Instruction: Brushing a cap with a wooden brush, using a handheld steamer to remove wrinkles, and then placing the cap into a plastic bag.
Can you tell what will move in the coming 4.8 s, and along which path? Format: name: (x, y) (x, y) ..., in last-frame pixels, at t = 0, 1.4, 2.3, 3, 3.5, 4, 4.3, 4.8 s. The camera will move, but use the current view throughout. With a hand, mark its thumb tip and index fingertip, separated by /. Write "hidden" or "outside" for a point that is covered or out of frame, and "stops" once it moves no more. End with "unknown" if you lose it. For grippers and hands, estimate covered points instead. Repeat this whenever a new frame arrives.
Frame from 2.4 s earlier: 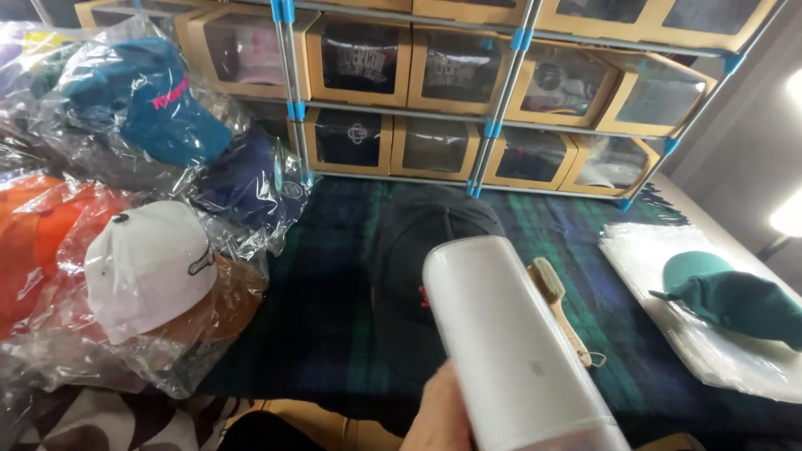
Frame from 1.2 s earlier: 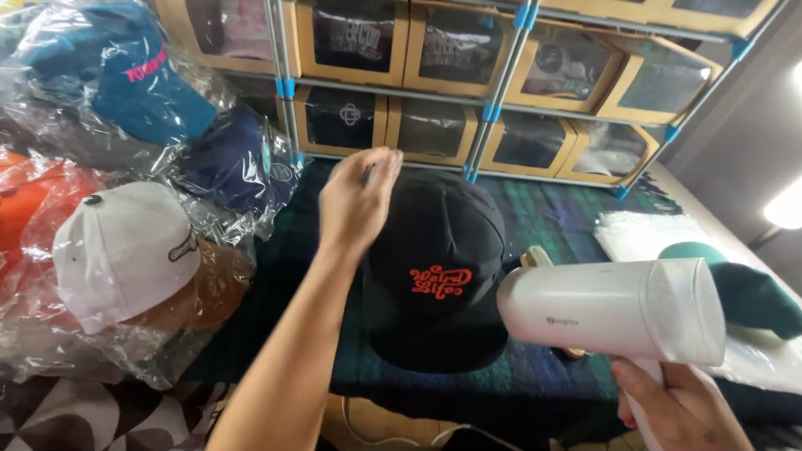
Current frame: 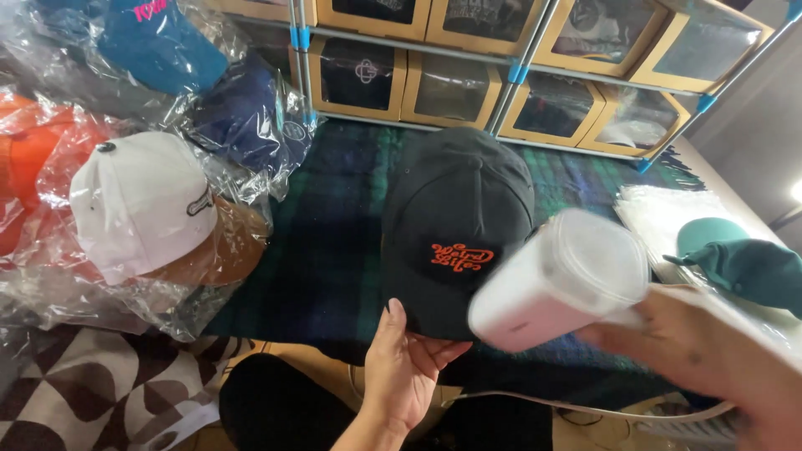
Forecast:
black cap with red lettering: (455, 236) (457, 234) (456, 236) (457, 240) (496, 248) (485, 244) (480, 250) (479, 250)
white handheld steamer: (564, 282) (596, 258) (611, 281) (628, 186) (589, 93) (567, 84) (539, 70) (594, 121)
left hand: (394, 301)/(421, 290) (394, 296)/(423, 278) (413, 301)/(413, 275) (493, 140)/(476, 127) (507, 221)/(467, 176) (507, 221)/(468, 182) (512, 217)/(473, 172) (516, 224)/(482, 151)
right hand: (588, 333)/(567, 300) (608, 296)/(612, 302) (625, 336)/(627, 286) (615, 235)/(615, 229) (602, 133)/(614, 115) (593, 113)/(622, 111) (561, 90)/(588, 89) (615, 129)/(618, 148)

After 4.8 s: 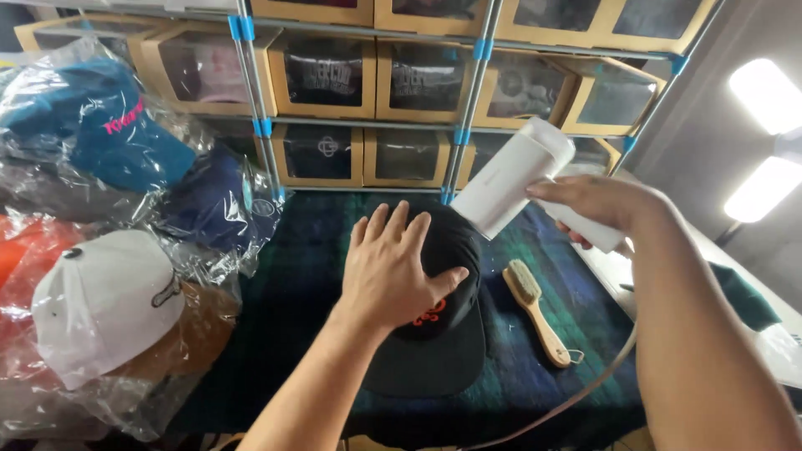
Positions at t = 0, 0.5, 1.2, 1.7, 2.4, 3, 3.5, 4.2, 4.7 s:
black cap with red lettering: (432, 307) (417, 293) (420, 295) (426, 325) (404, 294) (399, 296) (407, 306) (422, 299) (428, 302)
white handheld steamer: (516, 179) (517, 173) (539, 221) (633, 212) (370, 140) (423, 135) (386, 136) (278, 247) (282, 242)
wooden brush: (536, 312) (536, 312) (536, 312) (536, 312) (536, 312) (536, 312) (536, 312) (539, 296) (540, 288)
left hand: (460, 279)/(423, 216) (425, 196)/(422, 194) (420, 202)/(401, 197) (488, 243)/(491, 247) (355, 168)/(355, 155) (408, 156)/(390, 127) (371, 163)/(358, 154) (290, 270)/(287, 284) (292, 251)/(274, 274)
right hand: (532, 186)/(543, 199) (532, 187)/(528, 207) (547, 245)/(535, 262) (580, 273)/(607, 249) (408, 282)/(419, 232) (406, 288)/(419, 233) (415, 276)/(419, 231) (470, 276)/(471, 239) (560, 315)/(560, 295)

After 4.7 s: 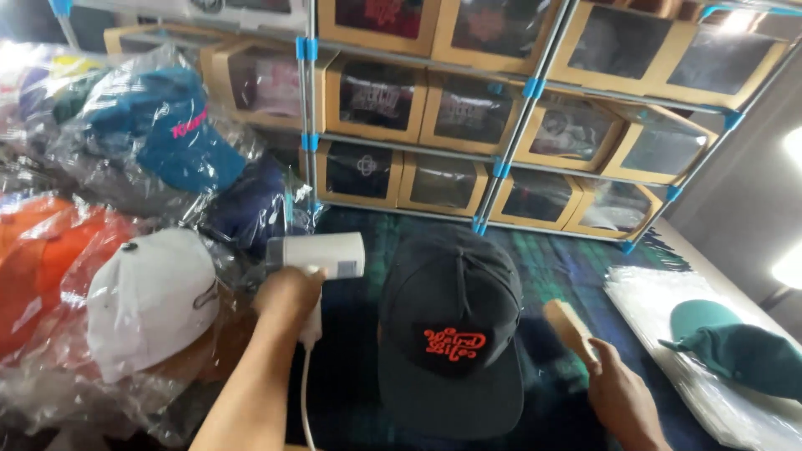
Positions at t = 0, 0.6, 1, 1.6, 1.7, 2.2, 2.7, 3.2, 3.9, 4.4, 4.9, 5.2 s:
black cap with red lettering: (451, 333) (460, 335) (459, 331) (458, 341) (467, 335) (462, 335) (468, 337) (466, 338) (439, 347) (432, 297) (435, 290) (444, 334)
wooden brush: (574, 336) (511, 226) (524, 323) (525, 298) (533, 321) (520, 273) (549, 325) (500, 256) (465, 198) (428, 200) (450, 215) (464, 225)
left hand: (326, 267)/(303, 287) (445, 305)/(406, 254) (459, 297)/(418, 247) (462, 288)/(434, 245) (458, 286)/(432, 248) (455, 283)/(423, 249) (455, 285)/(426, 246) (454, 286)/(425, 247) (463, 238)/(466, 210) (418, 209)/(413, 200) (386, 249)/(382, 258) (457, 232)/(456, 213)
right hand: (592, 366)/(592, 345) (538, 253)/(535, 229) (528, 325)/(518, 329) (533, 346)/(527, 325) (538, 356)/(533, 342) (528, 274)/(512, 275) (559, 361)/(550, 349) (527, 283)/(512, 274) (448, 314)/(459, 266) (433, 311)/(429, 289) (435, 306)/(433, 285) (491, 259)/(486, 246)

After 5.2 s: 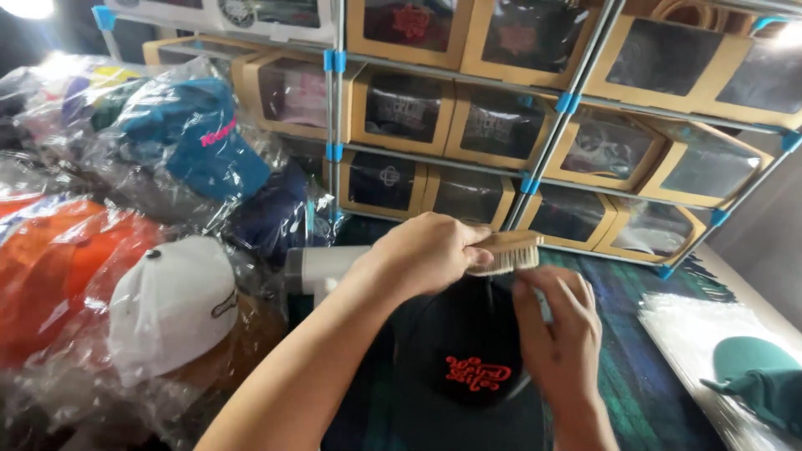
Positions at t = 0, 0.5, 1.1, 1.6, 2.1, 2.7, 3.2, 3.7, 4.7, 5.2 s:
wooden brush: (499, 251) (448, 256) (452, 273) (490, 238) (404, 241) (431, 327) (367, 374) (425, 422) (566, 351) (567, 350)
left hand: (488, 255)/(487, 232) (428, 289)/(418, 254) (408, 312)/(424, 275) (467, 245)/(469, 225) (385, 249)/(380, 256) (421, 382)/(400, 329) (407, 417)/(387, 415) (376, 404)/(390, 386) (398, 403)/(399, 386) (401, 403)/(397, 382)
right hand: (525, 287)/(520, 272) (507, 284)/(503, 261) (513, 289)/(513, 287) (501, 325)/(499, 301) (522, 313)/(508, 300) (524, 290)/(505, 270) outside/(416, 407) outside (582, 391)/(576, 371) (580, 386)/(583, 371)

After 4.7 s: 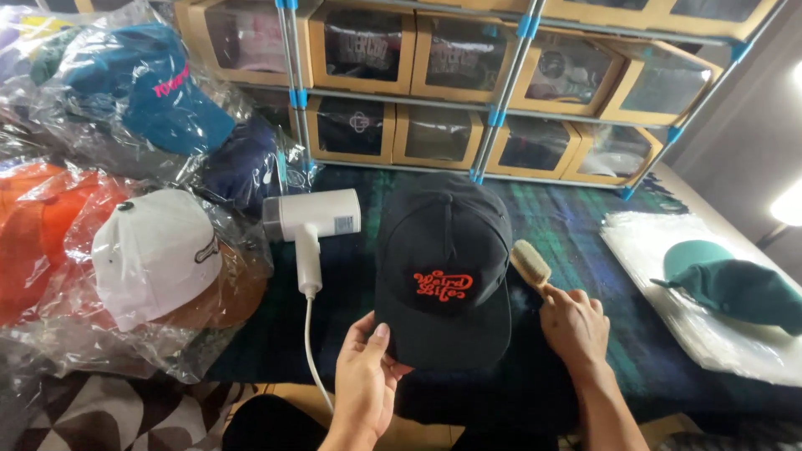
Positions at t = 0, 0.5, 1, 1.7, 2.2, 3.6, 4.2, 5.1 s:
black cap with red lettering: (444, 271) (441, 271) (446, 271) (447, 238) (441, 167) (432, 176) stops
green cap: (734, 283) (734, 283) (734, 283) (734, 283) (734, 283) (736, 275) outside (737, 280)
clear plastic bag: hidden hidden hidden hidden hidden (712, 328) (734, 291) (544, 293)
left hand: (381, 326)/(382, 313) (383, 324)/(379, 309) (389, 261)/(373, 255) (402, 232)/(386, 232) (412, 154)/(391, 171) (679, 260)/(685, 252) (689, 274)/(691, 281) (479, 257)/(473, 256)
right hand: (549, 302)/(544, 287) (546, 297)/(549, 285) (508, 260)/(473, 257) (504, 238)/(494, 222) (478, 166)/(472, 164) (789, 288)/(781, 279) outside (637, 269)/(628, 270)

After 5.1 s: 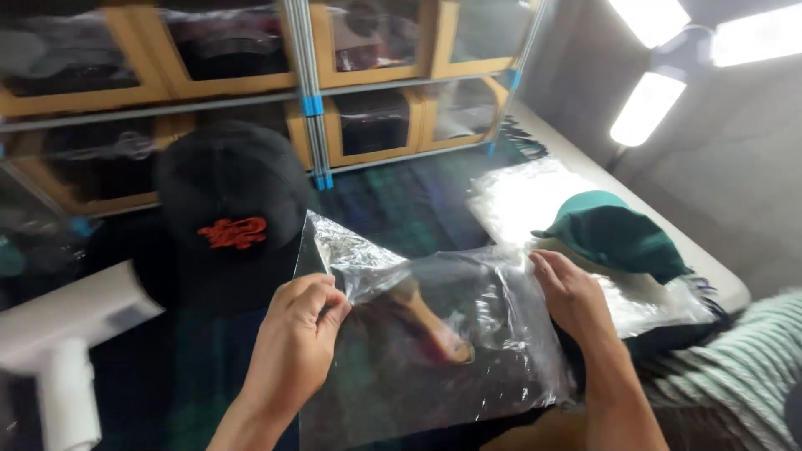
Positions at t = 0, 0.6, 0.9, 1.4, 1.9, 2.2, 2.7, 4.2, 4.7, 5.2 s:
black cap with red lettering: (234, 213) (234, 213) (234, 213) (234, 213) (234, 213) (234, 213) (234, 213) (326, 162) (370, 253) (372, 324)
wooden brush: (426, 319) (425, 288) (453, 281) (481, 316) stops
clear plastic bag: (432, 338) outside outside outside outside outside outside outside stops
left hand: (346, 308)/(339, 308) outside outside outside outside/(191, 398) (274, 405)/(290, 375) (460, 327)/(483, 305) (227, 259)/(224, 247) (161, 301)/(113, 235) (255, 344)/(265, 319)
right hand: (538, 261)/(530, 258) (432, 310)/(444, 292) (480, 314)/(467, 294) (406, 372)/(416, 338) outside/(282, 386) outside/(256, 399) outside/(184, 438) (347, 213)/(353, 189) (396, 326)/(391, 297) (385, 321)/(368, 275)

